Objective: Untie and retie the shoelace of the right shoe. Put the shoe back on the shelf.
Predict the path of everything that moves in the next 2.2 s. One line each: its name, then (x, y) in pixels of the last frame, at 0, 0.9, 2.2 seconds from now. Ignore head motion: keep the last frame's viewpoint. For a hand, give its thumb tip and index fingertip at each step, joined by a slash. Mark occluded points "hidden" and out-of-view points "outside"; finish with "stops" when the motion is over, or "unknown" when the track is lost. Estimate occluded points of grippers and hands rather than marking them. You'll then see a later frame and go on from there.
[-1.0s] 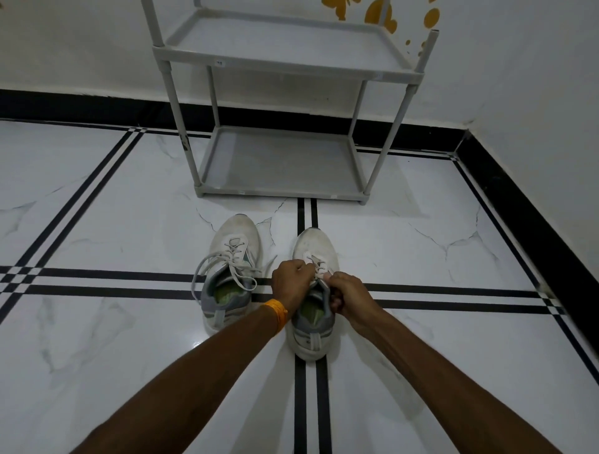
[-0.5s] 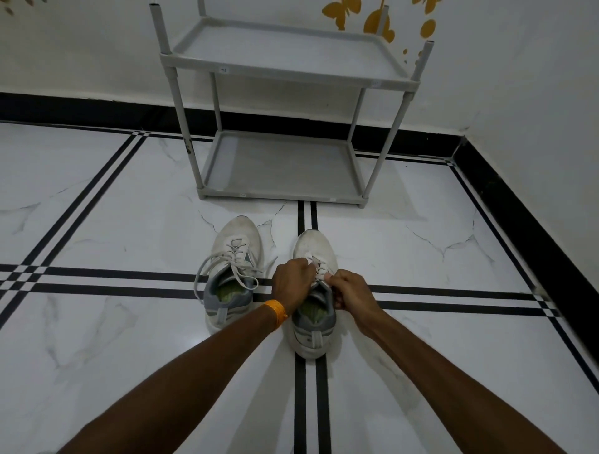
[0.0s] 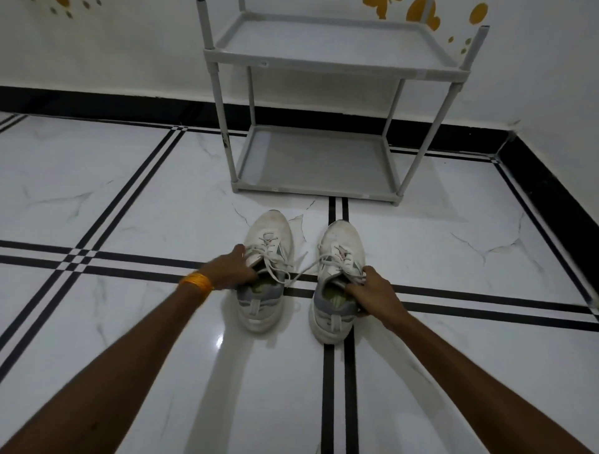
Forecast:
white and grey sneaker: (265, 270) (317, 58) (319, 4)
white and grey sneaker: (337, 281) (397, 80) (364, 8)
left hand: (260, 277)/(245, 256) (293, 73)/(287, 44) (311, 11)/(299, 4)
right hand: (342, 284)/(355, 278) (434, 88)/(430, 67) (376, 9)/(383, 6)

